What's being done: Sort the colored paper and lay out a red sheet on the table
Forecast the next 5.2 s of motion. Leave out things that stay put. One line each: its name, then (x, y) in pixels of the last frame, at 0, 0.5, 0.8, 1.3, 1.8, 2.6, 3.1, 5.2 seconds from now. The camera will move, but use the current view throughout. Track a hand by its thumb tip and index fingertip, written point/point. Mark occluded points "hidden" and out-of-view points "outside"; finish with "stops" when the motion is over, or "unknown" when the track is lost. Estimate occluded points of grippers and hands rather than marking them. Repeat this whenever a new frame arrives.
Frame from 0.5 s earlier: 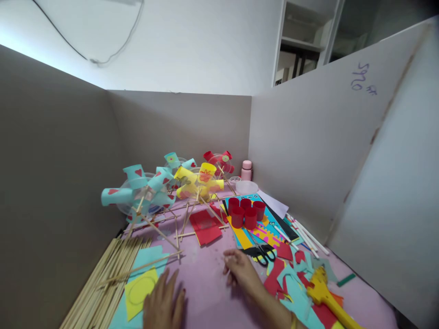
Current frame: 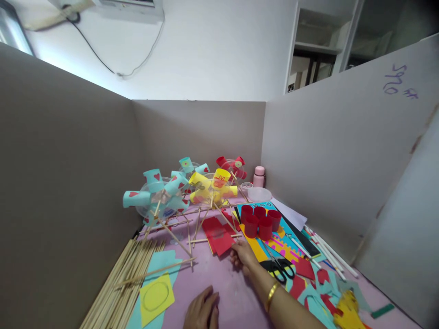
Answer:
small red paper with gray smudge: (219, 239) (229, 284) (227, 289) (243, 302) (240, 300) (240, 295) (219, 239) (212, 238)
right hand: (230, 241)/(228, 245) (246, 304)/(246, 314) (249, 302)/(242, 312) (258, 288)/(255, 292) (261, 284)/(258, 296) (263, 280)/(258, 289) (261, 280)/(254, 290) (262, 219)/(263, 216)

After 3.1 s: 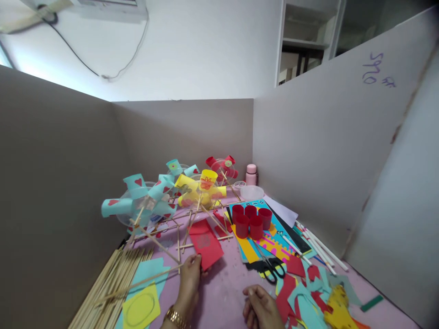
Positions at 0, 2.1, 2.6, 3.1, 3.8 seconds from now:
red paper cup: (265, 218) hidden (262, 223) (264, 213) (202, 275)
red paper cup: (250, 212) (250, 212) (252, 218) (252, 205) (179, 279)
red paper cup: (256, 227) (256, 227) (258, 233) (256, 221) (191, 300)
right hand: (249, 286)/(244, 296) (253, 220)/(254, 216) (258, 217)/(261, 216) (261, 207)/(261, 206) (199, 266)/(193, 273)

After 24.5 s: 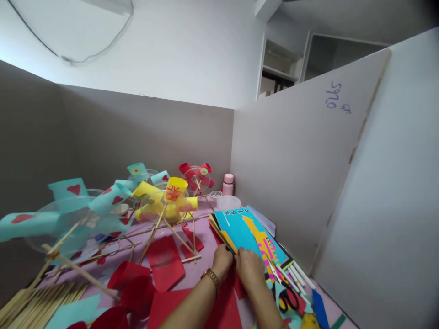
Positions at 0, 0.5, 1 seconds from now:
colored paper stack with blue cover: (248, 236) (249, 248) (247, 254)
large red sheet: (195, 309) outside outside
left hand: (236, 243)/(235, 243) outside/(183, 316) unknown
right hand: (239, 255)/(240, 258) (236, 268)/(237, 267) outside

